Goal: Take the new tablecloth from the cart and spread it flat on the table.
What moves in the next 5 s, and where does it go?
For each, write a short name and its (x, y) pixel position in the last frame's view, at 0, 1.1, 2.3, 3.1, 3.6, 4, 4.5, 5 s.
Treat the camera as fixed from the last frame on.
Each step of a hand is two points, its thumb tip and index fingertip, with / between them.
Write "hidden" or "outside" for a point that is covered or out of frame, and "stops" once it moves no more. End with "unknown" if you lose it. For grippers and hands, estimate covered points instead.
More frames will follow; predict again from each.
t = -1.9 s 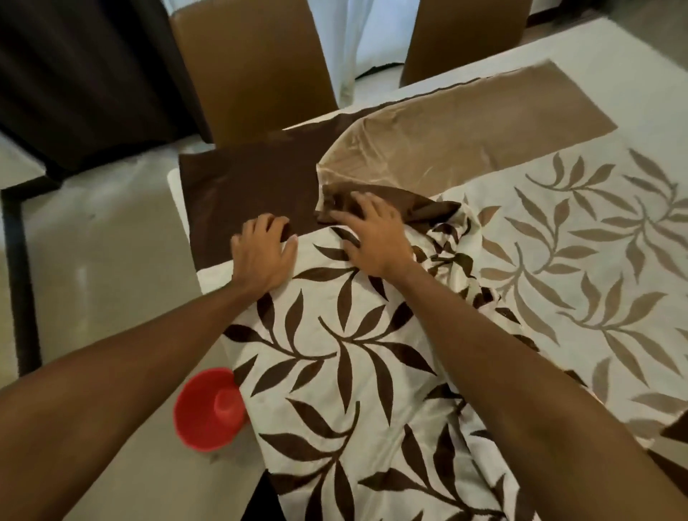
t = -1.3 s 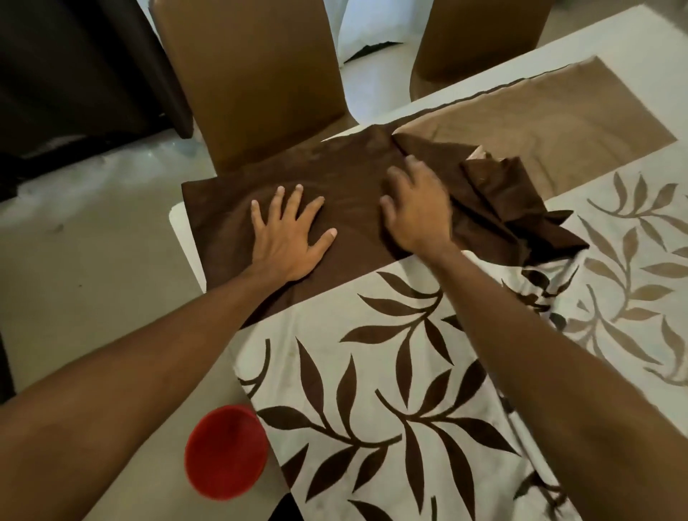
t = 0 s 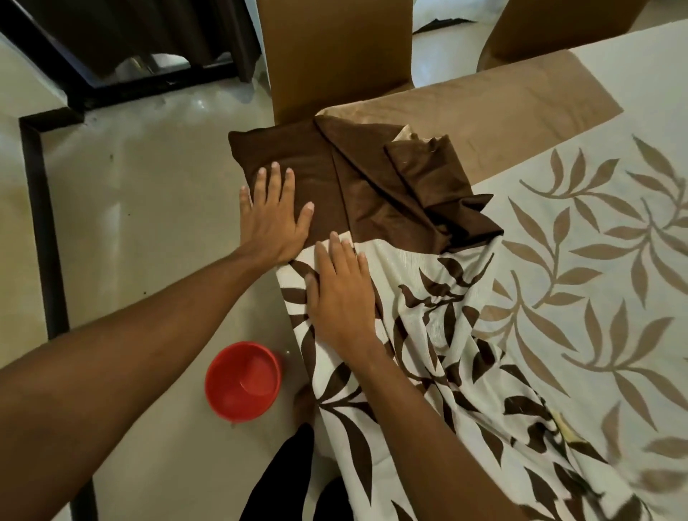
white and brown leaf-patterned tablecloth: (473, 295) (499, 375) (489, 308) (469, 265) (471, 267) (484, 289) (494, 313) (572, 381)
left hand: (307, 204)/(285, 173) (366, 355)/(333, 315) (379, 175)/(366, 146) (410, 128)/(396, 100) (409, 129)/(396, 102) (414, 142)/(408, 117) (534, 342)/(516, 307) (585, 467)/(564, 420)
right hand: (316, 275)/(324, 244) (410, 432)/(400, 397) (408, 198)/(400, 173) (530, 87)/(542, 84) (533, 119)/(538, 123) (468, 211)/(469, 199) outside (657, 466)/(639, 436)

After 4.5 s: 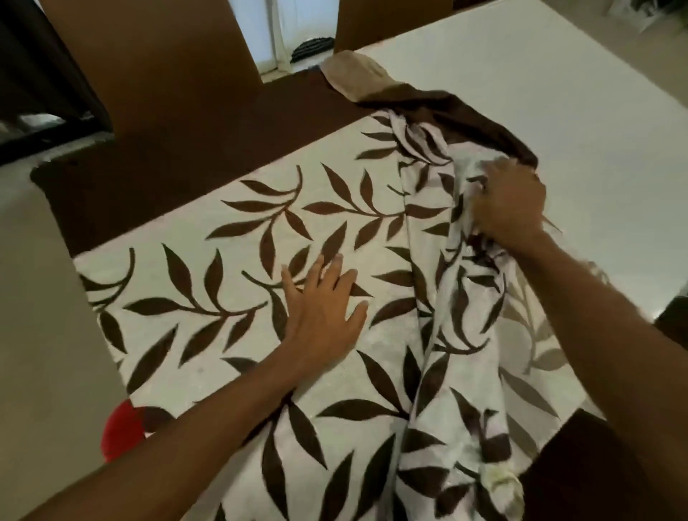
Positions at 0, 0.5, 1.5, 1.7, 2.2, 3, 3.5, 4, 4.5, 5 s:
white and brown leaf-patterned tablecloth: (333, 285) (389, 326) (398, 334) (407, 334) (507, 303) (525, 260) (458, 243) (433, 219) (430, 218) (515, 205)
left hand: (363, 301)/(350, 273) (423, 408)/(405, 368) (476, 424)/(442, 393) (527, 391)/(486, 355) (541, 363)/(496, 336) (585, 264)/(544, 252) (488, 172)/(460, 175) (451, 132)/(415, 122) (450, 131)/(413, 123) (487, 151)/(459, 142)
right hand: (481, 188)/(488, 174) (491, 388)/(479, 365) (555, 423)/(531, 383) (546, 397)/(526, 373) (649, 287)/(631, 274) (627, 211)/(615, 192) (504, 142)/(486, 128) (457, 122)/(441, 107) (476, 97)/(461, 81) (629, 176)/(609, 160)

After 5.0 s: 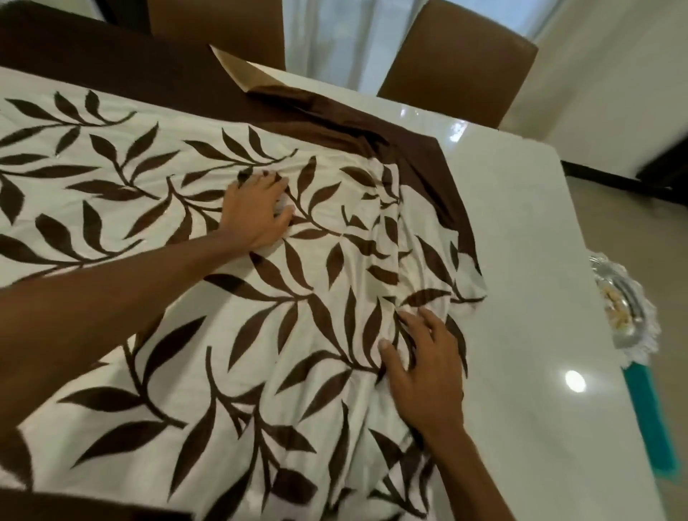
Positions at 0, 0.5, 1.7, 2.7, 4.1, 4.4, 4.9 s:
white and brown leaf-patterned tablecloth: (237, 258) (234, 306) (294, 320) (409, 330) (427, 241) (418, 240) (393, 249)
left hand: (291, 205)/(284, 184) (322, 358)/(304, 320) (350, 373)/(303, 319) (459, 375)/(424, 338) (485, 201)/(452, 193) (456, 187)/(430, 185) (445, 214)/(441, 212)
right hand: (386, 339)/(400, 313) (469, 395)/(466, 350) (597, 389)/(578, 364) (564, 425)/(553, 396) (570, 164)/(558, 155) (493, 238)/(470, 224) (513, 180)/(510, 163)

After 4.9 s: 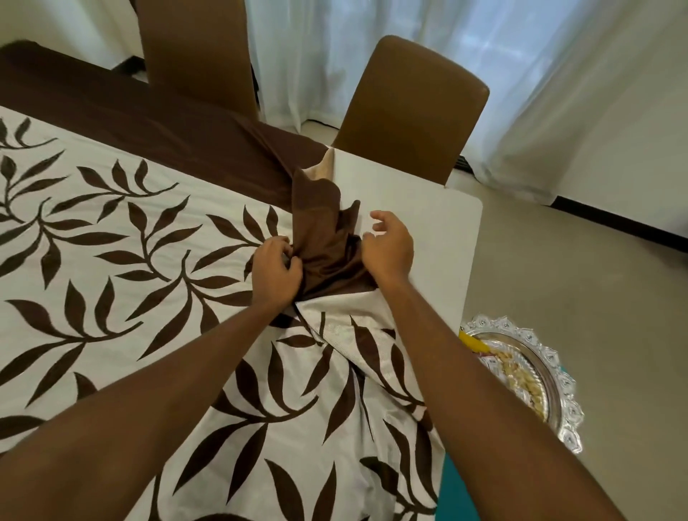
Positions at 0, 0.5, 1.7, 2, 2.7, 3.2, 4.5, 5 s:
white and brown leaf-patterned tablecloth: (199, 290) (205, 284) (267, 277) (273, 275) (301, 270) (307, 265) (281, 347) (268, 378)
left hand: (293, 260)/(289, 258) (289, 250)/(286, 249) (363, 231)/(353, 208) (372, 226)/(355, 200) (434, 222)/(425, 196) (446, 212)/(434, 186) (436, 358)/(422, 318) (401, 320)/(407, 323)
right hand: (368, 234)/(373, 215) (424, 210)/(422, 219) (415, 242)/(423, 228) (427, 227)/(447, 211) (433, 208)/(442, 193) (447, 191)/(457, 185) (448, 400)/(436, 398) (352, 451)/(340, 425)

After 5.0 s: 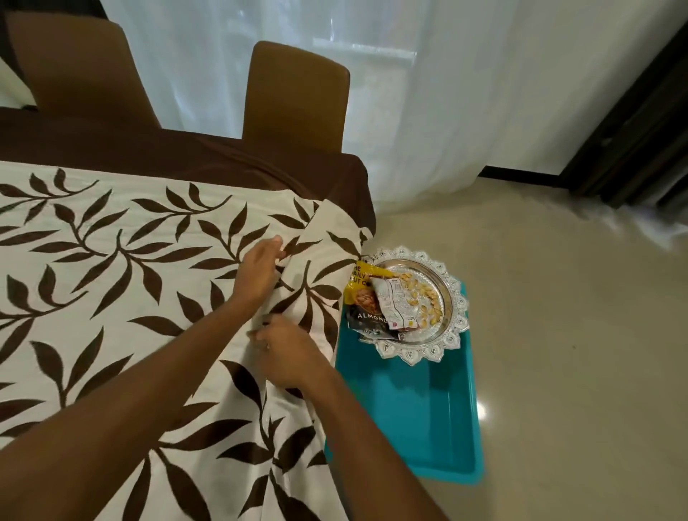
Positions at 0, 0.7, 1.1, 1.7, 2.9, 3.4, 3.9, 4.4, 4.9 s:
white and brown leaf-patterned tablecloth: (172, 301) (157, 306) (145, 310) (148, 316) (174, 329) (157, 335) (152, 329) (167, 338) (151, 342)
left hand: (279, 237)/(290, 244) (248, 261)/(249, 265) (252, 261)/(254, 264) (271, 254)/(276, 264) (297, 265)/(292, 257) (298, 312)/(300, 290) (319, 337)/(311, 290) (312, 330)/(306, 292) (308, 374)/(299, 328)
right hand: (260, 347)/(251, 335) (307, 300)/(320, 295) (319, 272)/(311, 288) (283, 310)/(307, 289) (356, 350)/(356, 358) (322, 385)/(310, 380) (337, 380)/(325, 393) (348, 419)/(342, 424) (329, 475)/(327, 478)

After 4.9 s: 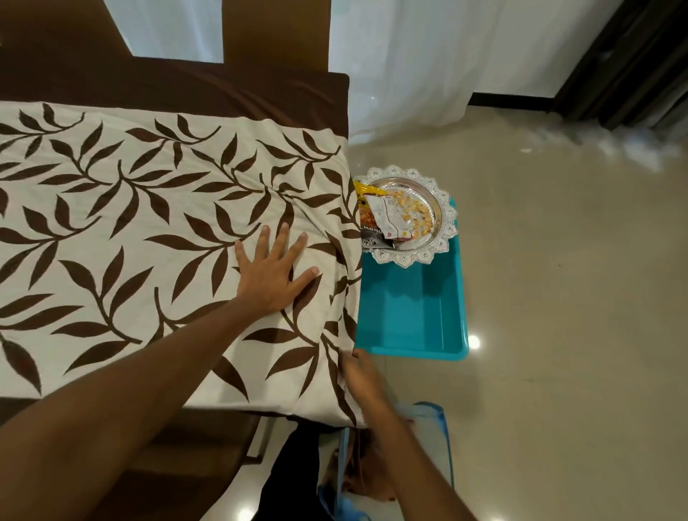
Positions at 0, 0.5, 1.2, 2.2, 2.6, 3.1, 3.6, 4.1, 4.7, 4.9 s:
white and brown leaf-patterned tablecloth: (172, 242) (177, 245) (165, 230) (213, 167) (227, 168) (224, 163) (232, 167) (239, 167) (170, 219) (117, 230)
left hand: (314, 266)/(301, 230) (315, 268)/(303, 232) (299, 238)/(287, 212) (295, 102)/(286, 91) (294, 86)/(285, 72) (296, 81)/(288, 67) (297, 81)/(287, 66) (334, 164)/(326, 143) (296, 239)/(289, 216) (322, 332)/(317, 295)
right hand: (338, 347)/(336, 352) (390, 360)/(392, 352) (349, 271)/(341, 266) (300, 95)/(313, 80) (300, 87)/(316, 72) (308, 74)/(324, 60) (326, 64)/(330, 59) (334, 163)/(328, 154) (307, 213)/(307, 194) (299, 221)/(305, 199)

